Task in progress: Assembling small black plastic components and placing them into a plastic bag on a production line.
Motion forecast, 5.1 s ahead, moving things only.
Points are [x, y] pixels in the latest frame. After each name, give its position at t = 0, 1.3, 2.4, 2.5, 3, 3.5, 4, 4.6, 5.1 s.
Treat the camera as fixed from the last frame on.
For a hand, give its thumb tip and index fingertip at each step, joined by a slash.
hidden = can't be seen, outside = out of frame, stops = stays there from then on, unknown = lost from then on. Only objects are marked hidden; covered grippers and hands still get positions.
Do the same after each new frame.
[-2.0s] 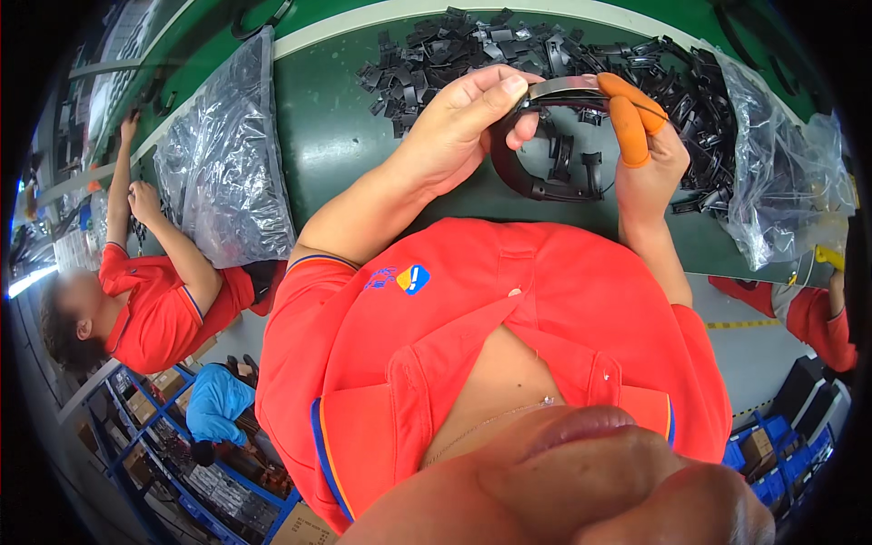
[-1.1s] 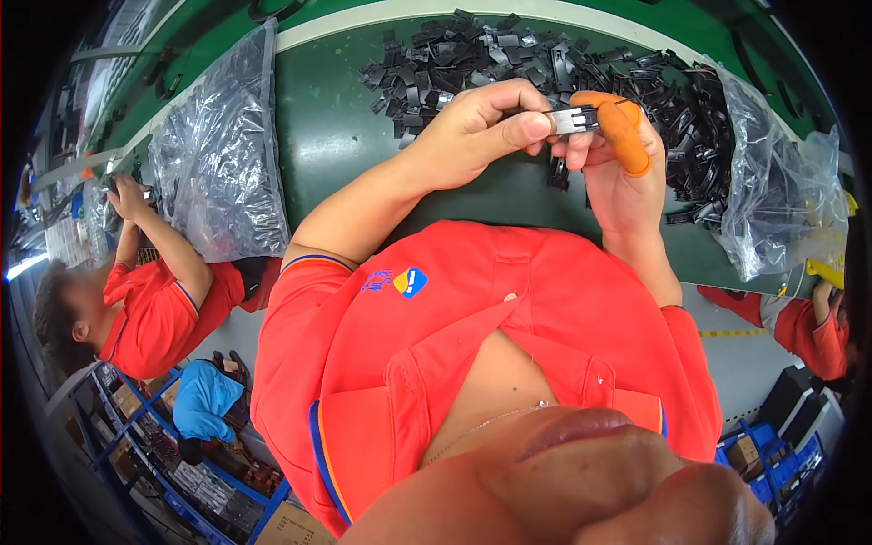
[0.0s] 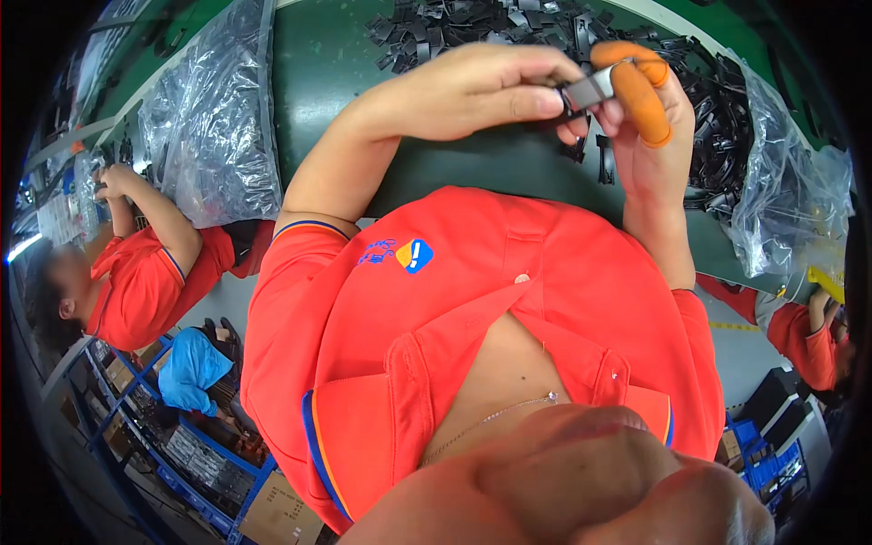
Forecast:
black headphone headband with metal slider: [565, 101] [562, 30] [560, 75] [560, 76] [563, 82] [555, 81] [566, 106] [576, 112] [547, 21]
left hand: [558, 100]/[581, 100] [564, 56]/[561, 19] [580, 98]/[587, 62] [584, 101]/[593, 68] [582, 104]/[591, 83] [591, 97]/[591, 78] [609, 179]/[614, 113] [612, 166]/[616, 125] outside
right hand: [634, 71]/[607, 49] [645, 59]/[639, 32] [600, 60]/[572, 29] [597, 67]/[578, 33] [596, 80]/[587, 50] [581, 87]/[579, 46] [566, 125]/[584, 84] [558, 126]/[572, 93] [650, 90]/[641, 65]

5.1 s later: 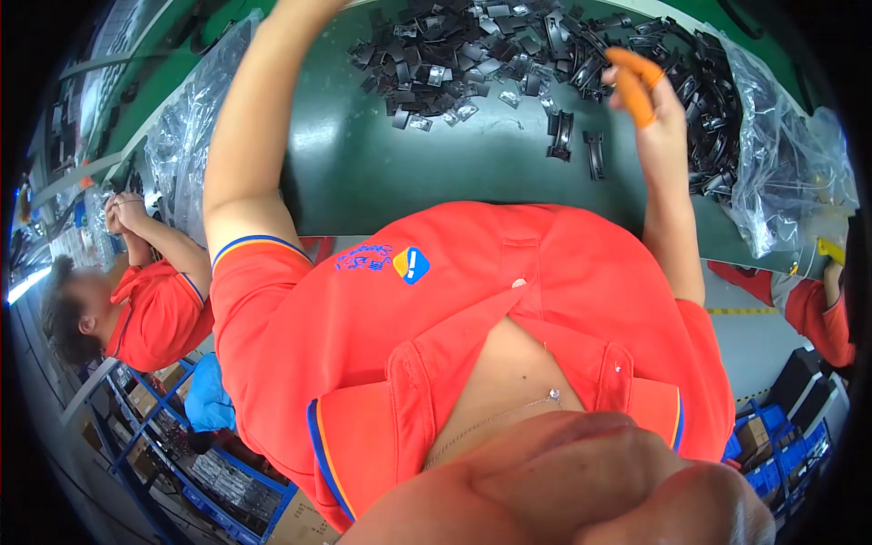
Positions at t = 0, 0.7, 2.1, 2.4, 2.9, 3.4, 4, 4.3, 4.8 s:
black headphone headband with metal slider: [518, 25] outside outside outside hidden hidden hidden hidden hidden
black headphone headband with metal slider: hidden hidden [452, 79] [504, 72] [488, 105] [499, 117] [506, 109] [512, 93] [518, 91]
curved black plastic slider cover: hidden [570, 110] [639, 78] [584, 68] [551, 59] [567, 67] [560, 70] [545, 75] hidden
left hand: outside [197, 17]/[191, 15] outside/[518, 13] [495, 56]/[532, 36] [495, 36]/[542, 36] [504, 45]/[537, 67] [505, 52]/[533, 64] [500, 49]/[523, 62] [535, 97]/[525, 80]
right hand: [623, 79]/[612, 55] [576, 133]/[575, 106] [691, 87]/[662, 44] [629, 69]/[605, 38] [573, 58]/[566, 25] [635, 52]/[549, 47] [611, 55]/[588, 44] [612, 67]/[558, 47] [561, 83]/[546, 65]

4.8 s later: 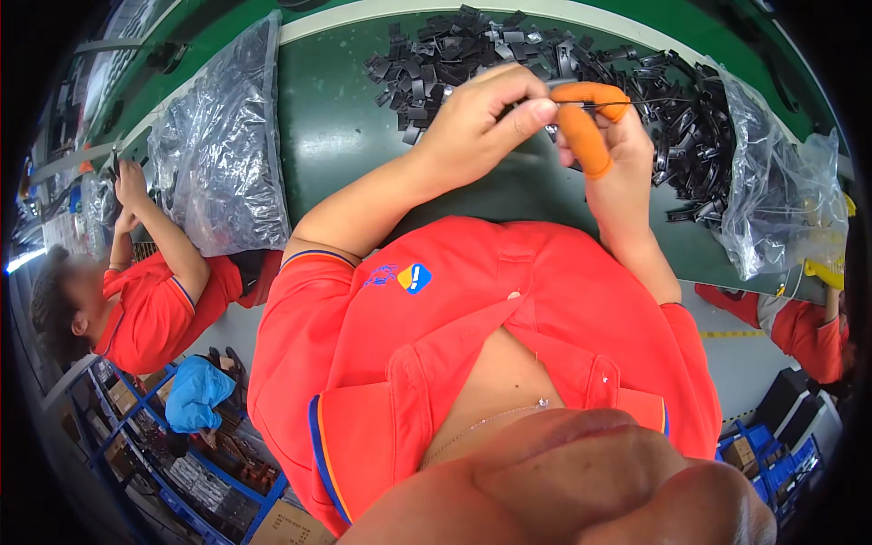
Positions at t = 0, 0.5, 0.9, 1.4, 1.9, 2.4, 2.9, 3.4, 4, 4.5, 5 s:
black headphone headband with metal slider: [534, 114] [529, 139] [512, 118] [518, 90] [535, 54] [546, 96] [545, 106] [566, 118] [573, 153] [580, 137] [542, 86]
small black plastic clip: hidden hidden hidden [580, 130] [555, 83] hidden hidden hidden hidden hidden hidden
left hand: [550, 121]/[541, 105] [546, 160]/[562, 128] [515, 96]/[549, 86] [518, 53]/[544, 39] [542, 97]/[537, 56] [554, 124]/[561, 91] [546, 120]/[563, 104] [556, 112]/[574, 104] [592, 212]/[596, 159] [595, 208]/[597, 152] [541, 105]/[555, 67]
right hand: [575, 110]/[562, 92] [595, 106]/[578, 96] [605, 110]/[584, 90] [581, 146]/[581, 122] [581, 84]/[585, 63] [560, 90]/[544, 54] [551, 109]/[545, 78] [546, 131]/[548, 73] [557, 157]/[565, 121] [554, 154]/[566, 114] [623, 132]/[639, 80]

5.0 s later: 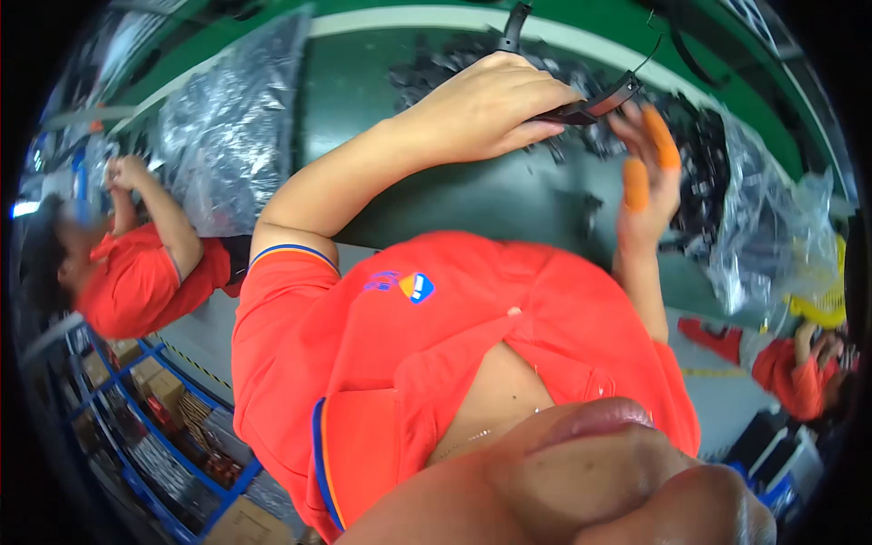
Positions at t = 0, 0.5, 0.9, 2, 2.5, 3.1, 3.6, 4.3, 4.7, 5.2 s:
black headphone headband with metal slider: [559, 109] outside outside outside outside outside hidden hidden hidden hidden
black headphone headband with metal slider: hidden hidden hidden [243, 32] [203, 11] [466, 67] [520, 149] [505, 151] [515, 146] [550, 133]
curved black plastic slider cover: [590, 213] [590, 213] [581, 219] [556, 177] [580, 183] [594, 111] [581, 118] [570, 115] [576, 116] [585, 133]
left hand: [551, 128]/[569, 95] outside outside [230, 23]/[230, 21] outside/[203, 2] [441, 15]/[487, 20] [537, 88]/[569, 98] [526, 89]/[547, 113] [533, 98]/[550, 111] [549, 122]/[549, 141]
right hand: [624, 161]/[644, 115] [617, 222]/[606, 197] [601, 220]/[588, 200] [562, 188]/[558, 164] [568, 186]/[579, 179] [630, 122]/[607, 77] [600, 124]/[592, 96] [615, 120]/[601, 99] [616, 123]/[605, 109] [629, 132]/[579, 109]

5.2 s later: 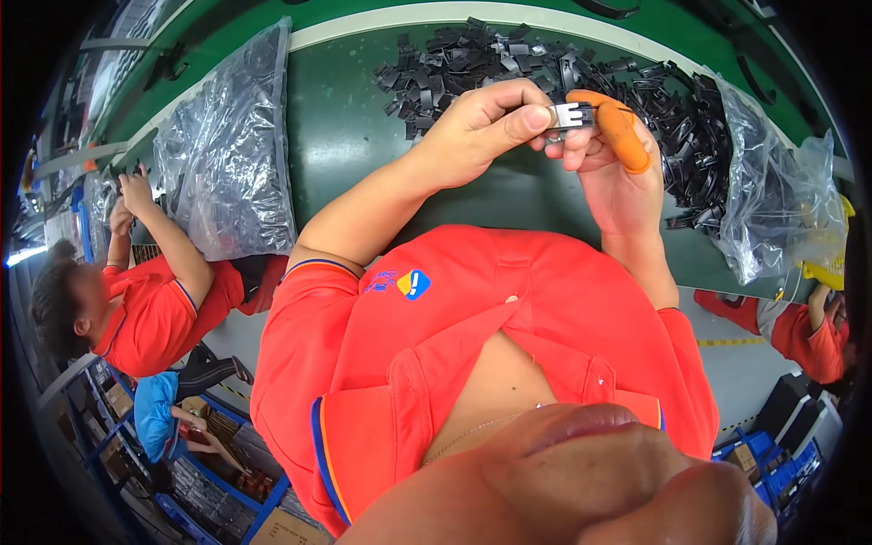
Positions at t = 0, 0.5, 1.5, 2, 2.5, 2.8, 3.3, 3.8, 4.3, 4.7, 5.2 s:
black headphone headband with metal slider: [545, 120] [539, 141] [477, 83] [520, 75] [544, 76] [551, 103] [550, 116] [556, 127] [557, 134] [552, 109] outside
small black plastic clip: hidden hidden [556, 138] [556, 157] [547, 100] [553, 113] hidden hidden hidden hidden hidden
left hand: [542, 110]/[545, 129] [552, 164]/[560, 128] outside [512, 76]/[532, 49] [543, 112]/[534, 67] [546, 125]/[550, 85] [554, 131]/[562, 107] [562, 143]/[574, 121] [595, 214]/[598, 166] [570, 198]/[584, 132] outside
right hand: [625, 111]/[571, 92] [588, 120]/[579, 108] [563, 144]/[571, 125] [564, 158]/[556, 134] [568, 105]/[579, 86] [570, 94]/[562, 63] [562, 109]/[550, 80] [547, 141]/[556, 91] [559, 156]/[562, 124] [539, 146]/[551, 106] [576, 114]/[594, 76]

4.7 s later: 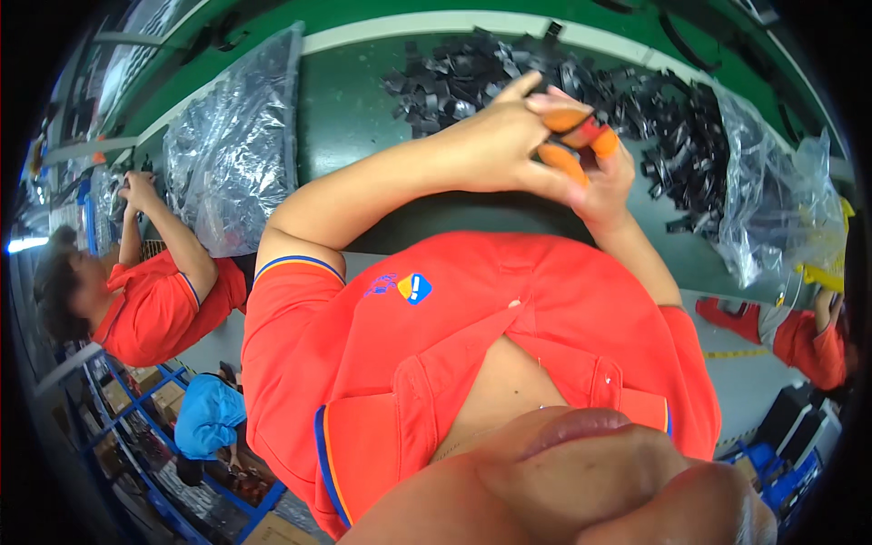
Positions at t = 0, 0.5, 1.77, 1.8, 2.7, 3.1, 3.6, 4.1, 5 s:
black headphone headband with metal slider: [553, 114] outside hidden hidden outside stops
curved black plastic slider cover: hidden hidden hidden hidden hidden [506, 155] [497, 159] [492, 164] [498, 177]
left hand: [569, 198]/[583, 135] outside [160, 54]/outside [162, 55]/outside [369, 12]/[382, 10] [371, 14]/[384, 13] [372, 14]/[384, 13] [373, 14]/[385, 13] [250, 16]/[239, 4]
right hand: [540, 148]/[551, 110] [576, 121]/[594, 84] [579, 79]/[585, 59] [576, 77]/[585, 58] [588, 91]/[590, 80] [523, 143]/[525, 137] [509, 148]/[508, 143] [506, 152]/[504, 148] [508, 178]/[513, 173]

